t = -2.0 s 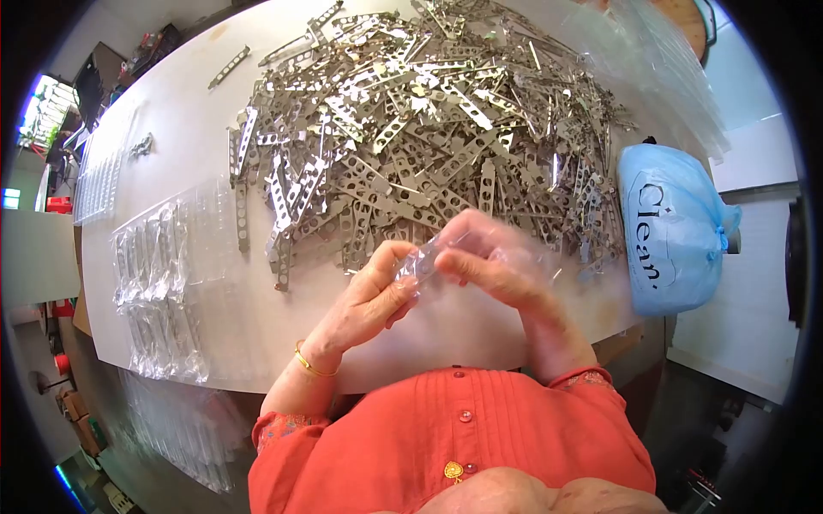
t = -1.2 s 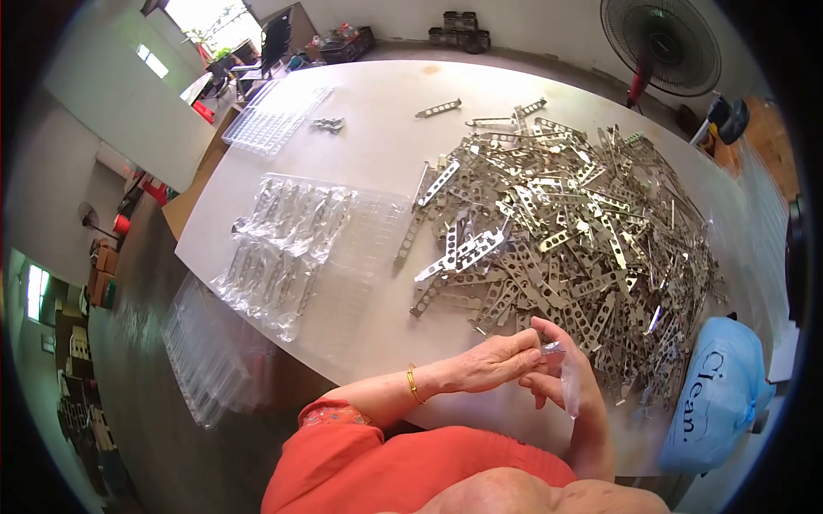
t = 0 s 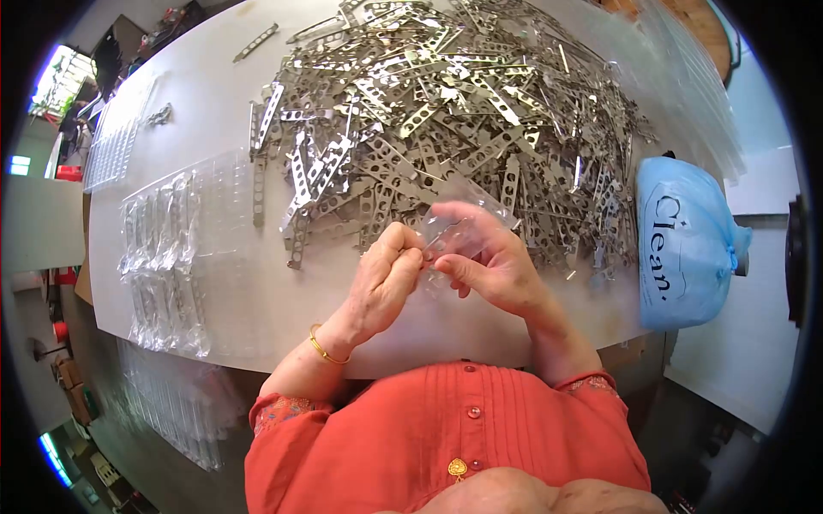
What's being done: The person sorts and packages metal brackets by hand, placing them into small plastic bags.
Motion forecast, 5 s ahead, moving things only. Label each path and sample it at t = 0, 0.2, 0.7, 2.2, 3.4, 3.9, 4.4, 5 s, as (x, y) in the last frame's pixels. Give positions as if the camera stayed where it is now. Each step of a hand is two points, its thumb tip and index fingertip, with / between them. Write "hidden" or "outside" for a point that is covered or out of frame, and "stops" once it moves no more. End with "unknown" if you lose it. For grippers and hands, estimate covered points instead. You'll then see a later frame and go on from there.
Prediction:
clear plastic bag with metal bracket: (453, 231) (456, 241) (465, 261) (458, 243) (453, 230) (449, 229) (453, 232) (463, 230)
left hand: (416, 252)/(421, 259) (419, 257)/(426, 259) (441, 266)/(444, 270) (410, 245)/(418, 237) (412, 243)/(406, 231) (399, 241)/(385, 250) (416, 244)/(408, 221) (409, 242)/(400, 240)
right hand: (442, 265)/(442, 208) (441, 270)/(434, 214) (432, 291)/(421, 233) (493, 220)/(488, 222) (508, 205)/(502, 210) (501, 207)/(497, 209) (502, 209)/(497, 213) (493, 221)/(493, 210)

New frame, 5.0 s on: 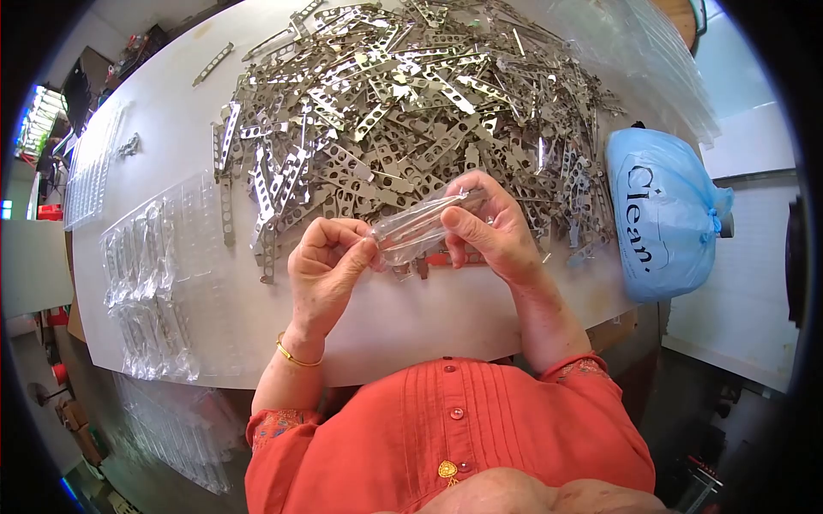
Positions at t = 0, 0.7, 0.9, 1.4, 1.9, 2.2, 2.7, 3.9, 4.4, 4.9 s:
clear plastic bag with metal bracket: (419, 226) (409, 241) (407, 250) (363, 256) (176, 307) (189, 309) (198, 311) (194, 332) stops
left hand: (370, 244)/(360, 244) (376, 246)/(371, 234) (388, 257)/(378, 233) (335, 280)/(334, 274) (182, 333)/(181, 334) (195, 329)/(194, 332) (201, 332)/(196, 335) (390, 280)/(371, 295) stops
right hand: (450, 212)/(451, 202) (447, 212)/(450, 207) (434, 228)/(440, 221) (420, 266)/(417, 237) (421, 257)/(415, 232) (425, 250)/(418, 227) (425, 249)/(418, 228) (561, 414)/(558, 414) (552, 397)/(554, 395) (530, 379)/(535, 375)

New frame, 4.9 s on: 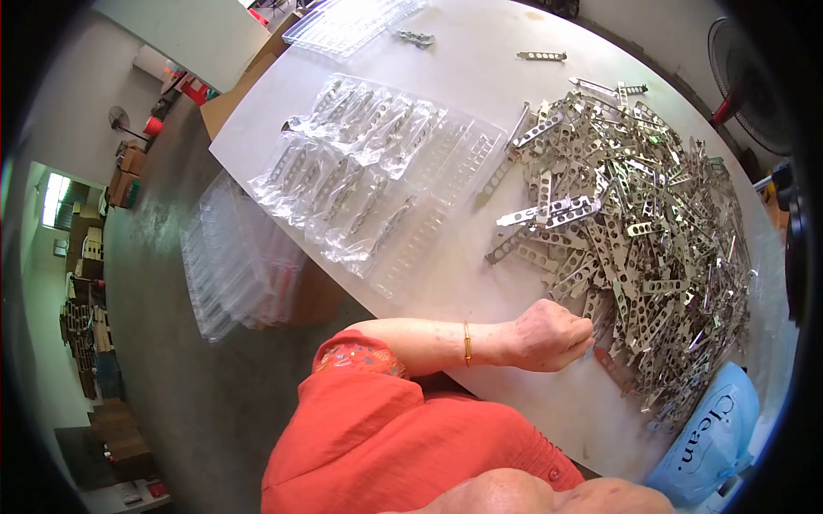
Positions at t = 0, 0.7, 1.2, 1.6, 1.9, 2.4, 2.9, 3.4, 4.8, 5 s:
left hand: (589, 341)/(569, 339) (588, 350)/(570, 350) (584, 351)/(575, 352) (581, 341)/(577, 347) (581, 338)/(575, 344) (621, 343)/(607, 351) (581, 267)/(562, 285) (579, 231)/(589, 212) (615, 337)/(602, 343) (615, 343)/(601, 347)
right hand: (557, 481)/(560, 482) (560, 483)/(567, 484) (575, 429)/(583, 435) (545, 386)/(561, 385) (560, 391)/(570, 390) (566, 391)/(569, 396) (578, 378)/(592, 398) (576, 378)/(593, 396) (622, 359)/(656, 342) (613, 360)/(643, 349)

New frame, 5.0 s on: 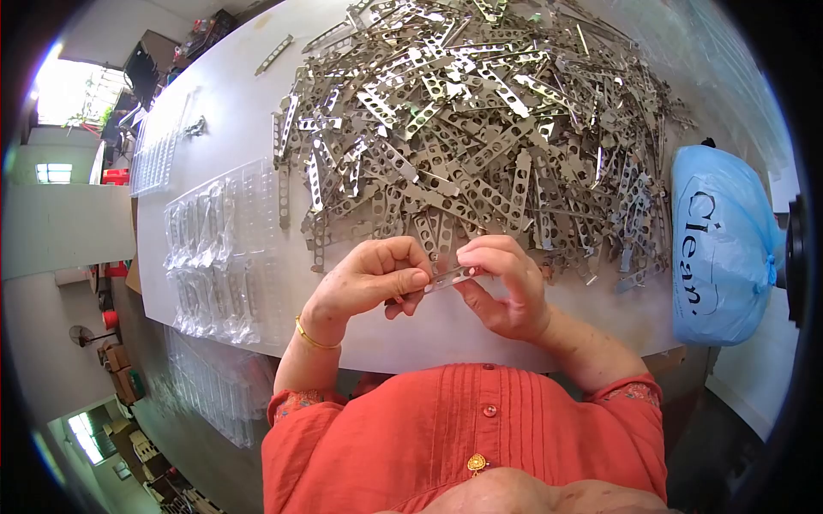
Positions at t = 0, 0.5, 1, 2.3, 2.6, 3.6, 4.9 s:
perforated metal bracket: (437, 281) (431, 254) (449, 270) (451, 284) (454, 278) (471, 264) (483, 252)
perforated metal bracket: hidden hidden hidden hidden hidden (422, 262) (458, 275)
left hand: (430, 271)/(425, 281) (376, 205)/(413, 230) (423, 231)/(427, 236) (440, 265)/(444, 266) (325, 194)/(312, 190) (406, 238)/(415, 242) (466, 275)/(457, 272)
right hand: (461, 280)/(469, 253) (469, 273)/(478, 260) (464, 279)/(464, 285) (445, 304)/(441, 305) (446, 300)/(445, 304) (459, 284)/(454, 284) (470, 274)/(476, 268)

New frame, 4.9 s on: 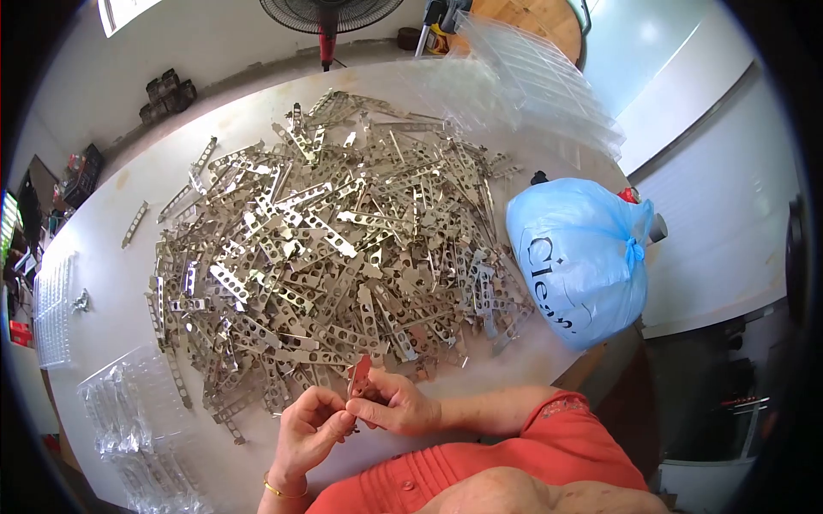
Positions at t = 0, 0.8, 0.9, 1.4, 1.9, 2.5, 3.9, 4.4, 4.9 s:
perforated metal bracket: (358, 388) (367, 392) (370, 396) (365, 404) (338, 303) (319, 319) (313, 333) stops
perforated metal bracket: (345, 414) (330, 388) (328, 388) (311, 396) (281, 347) (285, 333) hidden (298, 337) (300, 338)
left hand: (351, 412)/(344, 411) (330, 405)/(329, 401) (330, 406)/(328, 400) (316, 414)/(318, 410) (288, 362)/(290, 356) (290, 353)/(293, 345) unknown
right hand: (354, 409)/(357, 402) (364, 381)/(353, 394) (365, 385)/(355, 398) (365, 390)/(350, 398) (332, 295)/(312, 265) (316, 314)/(311, 301) (308, 325)/(306, 315) stops

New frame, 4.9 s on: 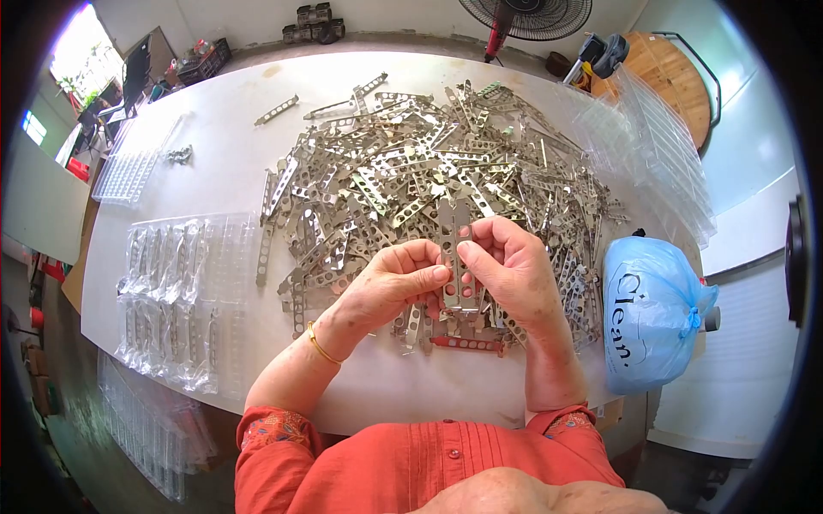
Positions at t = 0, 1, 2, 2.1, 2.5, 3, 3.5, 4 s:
perforated metal bracket: (449, 254) (449, 257) (447, 254) (446, 255) (433, 249) (434, 260) stops
left hand: (444, 267)/(446, 265) (451, 274)/(453, 272) (444, 263)/(447, 261) (442, 259)/(442, 256) (430, 247)/(432, 241) (423, 241)/(430, 242) (428, 245)/(435, 246) (428, 244)/(435, 247)
right hand: (468, 247)/(464, 242) (466, 242)/(460, 234) (454, 250)/(451, 249) (452, 254)/(450, 251) (470, 239)/(472, 243) (457, 252)/(463, 263) stops

